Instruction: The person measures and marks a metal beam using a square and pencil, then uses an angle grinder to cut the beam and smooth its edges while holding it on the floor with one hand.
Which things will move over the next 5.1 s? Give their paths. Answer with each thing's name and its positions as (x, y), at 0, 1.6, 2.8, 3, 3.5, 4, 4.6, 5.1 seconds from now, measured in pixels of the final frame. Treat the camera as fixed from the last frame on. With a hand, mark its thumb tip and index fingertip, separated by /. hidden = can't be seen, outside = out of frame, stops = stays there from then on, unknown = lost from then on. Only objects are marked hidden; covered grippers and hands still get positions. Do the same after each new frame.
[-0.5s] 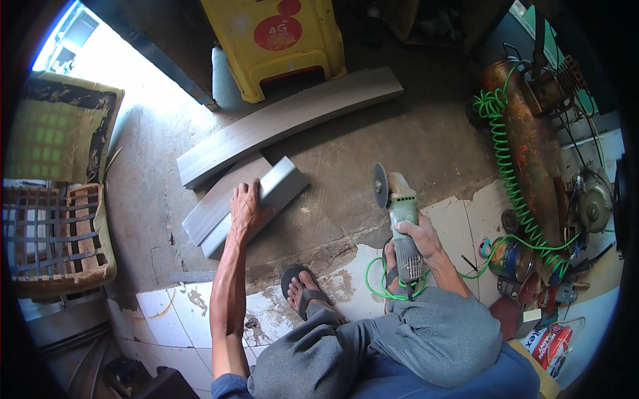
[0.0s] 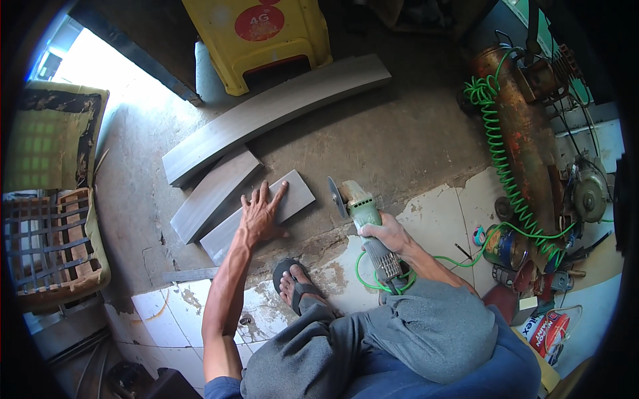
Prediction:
green angle grinder: (369, 225) (354, 221) (363, 229) (365, 221) (354, 220) (351, 213) (348, 204) (364, 221)
left hand: (282, 224)/(282, 179) (283, 221)/(301, 188) (283, 228)/(297, 182) (279, 214)/(286, 174) (283, 205)/(278, 173) (284, 205)/(280, 175) (284, 205)/(279, 174) (288, 202)/(284, 172)
right hand: (359, 227)/(360, 222) (345, 224)/(348, 221) (355, 233)/(356, 228) (357, 226)/(358, 220) (346, 225)/(348, 220) (342, 217)/(344, 211) (337, 207)/(341, 201) (355, 227)/(357, 221)

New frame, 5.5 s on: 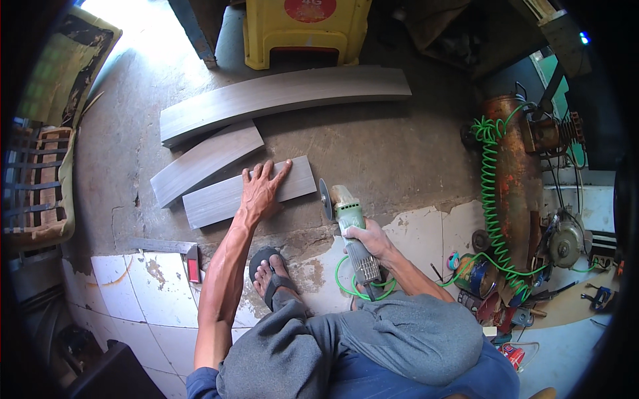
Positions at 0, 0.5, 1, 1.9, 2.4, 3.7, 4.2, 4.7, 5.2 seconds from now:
short rectangular metal beam: (250, 193) (249, 193) (249, 194) (249, 201) (244, 186) (244, 185) (249, 196) (246, 197) (225, 201)
green angle grinder: (352, 228) (346, 224) (344, 214) (355, 195) (350, 216) (359, 200) (351, 213) (353, 215) (373, 214)
left hand: (280, 205)/(289, 158) (277, 206)/(291, 161) (278, 206)/(291, 161) (276, 210)/(290, 168) (282, 189)/(283, 155) (284, 178)/(283, 145) (282, 205)/(289, 154) (284, 199)/(286, 149) (190, 173)/(151, 200)
right hand: (345, 229)/(345, 225) (338, 225)/(340, 222) (335, 214)/(337, 211) (347, 194)/(347, 195) (343, 217)/(343, 213) (351, 201)/(351, 198) (343, 214)/(343, 211) (345, 217)/(344, 213) (368, 209)/(365, 210)

